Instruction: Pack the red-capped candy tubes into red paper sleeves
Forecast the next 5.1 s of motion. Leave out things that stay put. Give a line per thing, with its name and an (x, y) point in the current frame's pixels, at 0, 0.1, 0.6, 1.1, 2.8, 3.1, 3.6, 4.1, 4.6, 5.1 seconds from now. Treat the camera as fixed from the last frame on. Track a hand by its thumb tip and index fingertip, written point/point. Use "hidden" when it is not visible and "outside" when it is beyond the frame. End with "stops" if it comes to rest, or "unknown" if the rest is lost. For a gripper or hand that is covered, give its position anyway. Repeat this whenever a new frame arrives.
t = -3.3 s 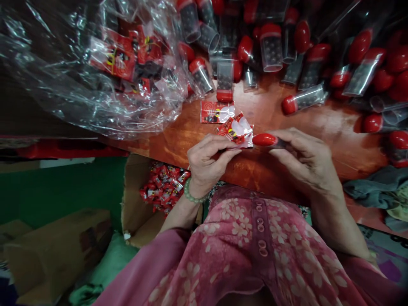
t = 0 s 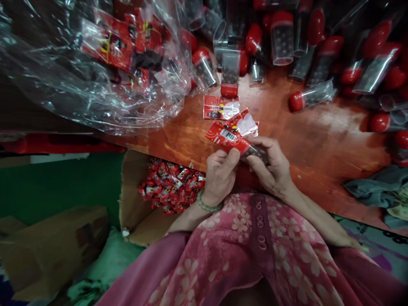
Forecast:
red-capped clear candy tube: (251, 150) (249, 152) (253, 154) (261, 171) hidden hidden hidden hidden hidden hidden
red printed sleeve: hidden (229, 138) (233, 136) (246, 159) hidden hidden hidden hidden hidden hidden
red-capped clear candy tube: (312, 95) (312, 95) (312, 95) (312, 95) (312, 95) (312, 95) (312, 95) (306, 98) (285, 120) (262, 127)
red printed sleeve: hidden hidden hidden hidden hidden hidden hidden (242, 125) (240, 128) (242, 137)
grey-green cloth rag: (381, 192) (381, 192) (381, 192) (381, 192) (404, 193) (407, 192) outside (394, 191) stops
right hand: (246, 160)/(246, 144) (246, 165)/(248, 145) (250, 164)/(250, 137) (253, 179)/(261, 159) (383, 196)/(397, 177) (381, 186)/(380, 172) (402, 177)/(403, 172) (316, 97)/(305, 89) (290, 130)/(282, 121) (266, 136)/(259, 129)

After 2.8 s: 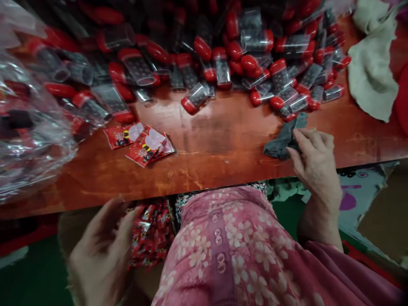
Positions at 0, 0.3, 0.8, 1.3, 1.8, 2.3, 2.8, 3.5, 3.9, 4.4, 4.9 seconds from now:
red-capped clear candy tube: (198, 97) (198, 97) (198, 97) (195, 101) (176, 124) (168, 137) (177, 136) (175, 139) (167, 157) (178, 150) (180, 146)
red printed sleeve: hidden hidden hidden (151, 143) (147, 146) (153, 153) (147, 156) (124, 169) (141, 165) (155, 163) (149, 167)
grey-green cloth rag: (285, 141) (298, 139) (293, 137) (276, 143) stops
right hand: (283, 149)/(282, 131) (290, 142)/(287, 132) (285, 130)/(284, 127) (194, 99)/(186, 96) (174, 131)/(166, 126) (167, 144)/(162, 140) (172, 145)/(164, 137) (155, 159)/(165, 146) (132, 170)/(162, 156) (158, 165)/(168, 154) (167, 160)/(161, 148)

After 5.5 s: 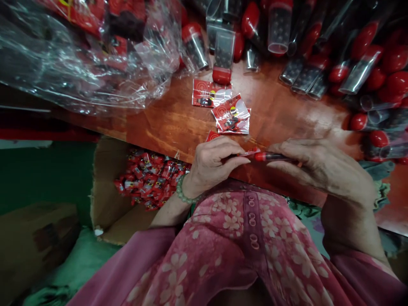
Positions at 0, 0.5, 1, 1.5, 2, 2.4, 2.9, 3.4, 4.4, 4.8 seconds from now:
red-capped clear candy tube: (272, 156) (277, 158) (267, 161) (276, 154) (269, 151) (270, 138) (258, 137) (266, 135) (264, 136) (266, 127)
red printed sleeve: (244, 155) (247, 158) (245, 161) (249, 154) (247, 138) (248, 120) (242, 115) (249, 112) (245, 112) (256, 101)
left hand: (252, 162)/(246, 157) (255, 167)/(251, 160) (255, 164)/(246, 168) (241, 148)/(249, 143) (258, 146)/(256, 157) (261, 133)/(255, 144) (251, 122)/(251, 140) (270, 125)/(264, 130) (269, 121)/(267, 124) (262, 123)/(269, 126)
right hand: (273, 166)/(265, 158) (273, 163)/(278, 168) (264, 168)/(256, 164) (270, 154)/(263, 146) (263, 155)/(261, 141) (267, 140)/(269, 127) (265, 143)/(260, 127) (266, 146)/(267, 135) (251, 149)/(255, 140) (264, 139)/(260, 133)

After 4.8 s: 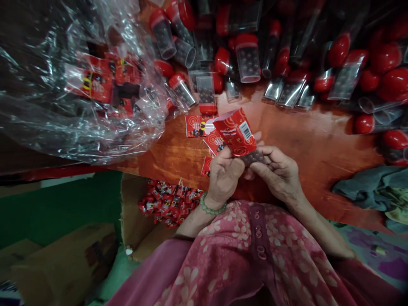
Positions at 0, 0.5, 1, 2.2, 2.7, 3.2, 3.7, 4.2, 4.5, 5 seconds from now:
red-capped clear candy tube: (251, 154) (252, 150) (257, 161) (254, 151) (251, 166) (187, 207) hidden hidden hidden hidden
red printed sleeve: (237, 133) (237, 135) (239, 146) (244, 145) (246, 164) (188, 209) hidden hidden hidden hidden
red printed sleeve: (207, 167) (207, 167) (207, 167) (207, 167) (207, 167) (207, 167) (214, 170) (221, 186) (224, 181) (234, 171)
left hand: (242, 157)/(257, 150) (247, 154)/(254, 150) (252, 155)/(262, 154) (261, 154)/(269, 147) (264, 178)/(273, 169) (202, 215)/(211, 204) (198, 204)/(184, 189) (217, 197)/(225, 192) (220, 187)/(227, 183) (243, 182)/(243, 174)
right hand: (251, 167)/(250, 157) (250, 163)/(249, 158) (256, 174)/(261, 161) (257, 163)/(260, 155) (254, 184)/(270, 173) (239, 201)/(244, 194) (224, 198)/(223, 171) (228, 198)/(228, 194) (235, 192)/(228, 187) (290, 111)/(279, 91)

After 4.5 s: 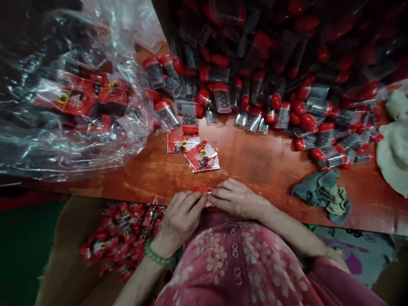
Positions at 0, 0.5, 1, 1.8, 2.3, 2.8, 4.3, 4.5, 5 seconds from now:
red-capped clear candy tube: (254, 119) (253, 118) (261, 121) (242, 184) (237, 182) (240, 181) (244, 188) (244, 189) (247, 190)
red printed sleeve: (204, 195) (213, 183) (218, 188) (216, 196) (219, 193) (219, 192) (223, 203) stops
left hand: (199, 202)/(206, 197) (221, 194)/(221, 187) (223, 193)/(221, 193) (233, 198)/(225, 197) (232, 196)/(231, 190) (232, 195)/(231, 190) (239, 203)/(235, 208) (238, 204)/(227, 220) (238, 201)/(224, 218)
right hand: (214, 205)/(208, 202) (254, 134)/(245, 121) (267, 129)/(257, 115) (255, 185)/(250, 171) (248, 179)/(241, 169) (240, 181)/(243, 168) (246, 186)/(246, 173) (245, 187)/(247, 175) (247, 188)/(247, 176)

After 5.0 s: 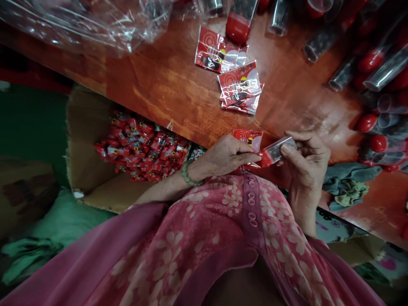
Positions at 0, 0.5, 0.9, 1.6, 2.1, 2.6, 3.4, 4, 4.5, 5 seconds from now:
red-capped clear candy tube: (277, 151) (290, 137) (292, 141) (277, 150) (276, 149) (279, 145) (268, 125) (276, 123) (264, 128) (258, 141)
red printed sleeve: (250, 156) (254, 153) (257, 149) (251, 150) (255, 152) (256, 144) (248, 98) (253, 102) (252, 106) (254, 135)
left hand: (266, 158)/(240, 169) (263, 154)/(258, 159) (267, 149)/(264, 155) (265, 151)/(257, 159) (266, 152)/(260, 162) (272, 156)/(270, 148) (265, 114)/(252, 117) (269, 124)/(258, 130) (269, 120)/(264, 126) (265, 151)/(265, 148)
right hand: (278, 149)/(286, 135) (297, 133)/(302, 125) (300, 143)/(307, 130) (279, 149)/(289, 136) (277, 149)/(286, 134) (281, 148)/(290, 138) (259, 131)/(258, 124) (268, 128)/(263, 122) (264, 143)/(265, 127) (253, 155)/(264, 146)

